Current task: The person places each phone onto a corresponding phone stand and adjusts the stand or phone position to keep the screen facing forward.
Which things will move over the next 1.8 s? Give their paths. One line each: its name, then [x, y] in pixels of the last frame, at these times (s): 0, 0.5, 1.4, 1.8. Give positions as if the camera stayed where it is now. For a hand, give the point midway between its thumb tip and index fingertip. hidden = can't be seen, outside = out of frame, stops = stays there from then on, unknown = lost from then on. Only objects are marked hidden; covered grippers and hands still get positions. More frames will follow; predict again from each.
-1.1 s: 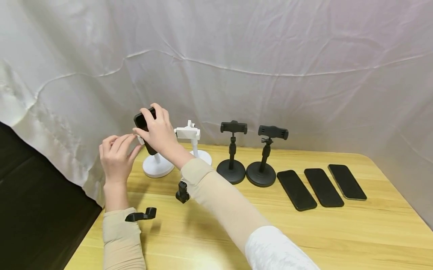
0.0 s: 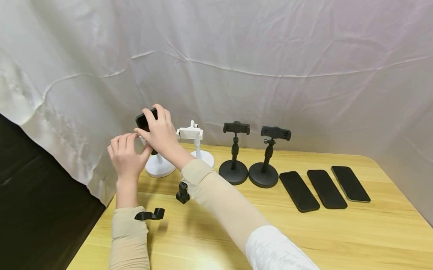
left hand: [144, 139] [142, 139] [139, 138] [134, 137]

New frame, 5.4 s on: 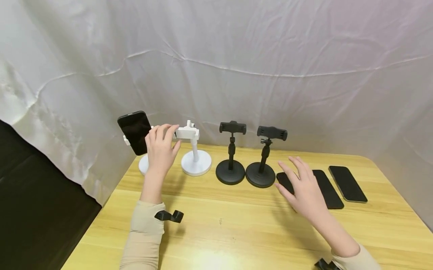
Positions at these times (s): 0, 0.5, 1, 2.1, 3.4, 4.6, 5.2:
right hand: [278, 173] [301, 174] [318, 169] [341, 165] [334, 169] [334, 170] unknown

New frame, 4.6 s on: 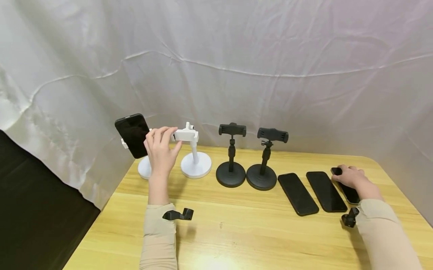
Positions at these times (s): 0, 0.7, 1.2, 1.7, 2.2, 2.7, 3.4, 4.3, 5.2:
black smartphone with silver edge: [348, 186] [348, 185] [348, 185] [349, 183] [349, 183] [351, 182] [354, 181] [358, 181] [354, 174]

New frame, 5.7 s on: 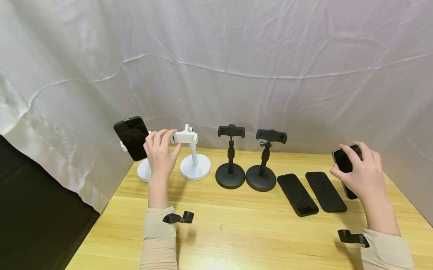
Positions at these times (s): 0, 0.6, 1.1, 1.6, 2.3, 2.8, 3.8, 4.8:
black smartphone with silver edge: [350, 171] [346, 168] [341, 167] [333, 168] [317, 173] [305, 176] [290, 184] [276, 188]
right hand: [340, 156] [336, 154] [331, 154] [322, 156] [305, 162] [293, 167] [276, 176] [260, 183]

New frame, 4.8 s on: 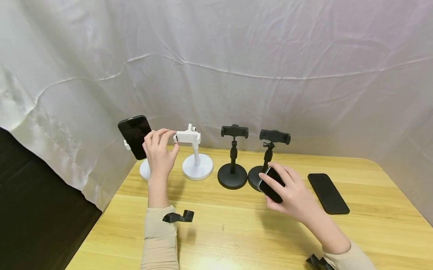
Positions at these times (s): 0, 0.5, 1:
black smartphone with silver edge: [279, 189] [268, 188] hidden

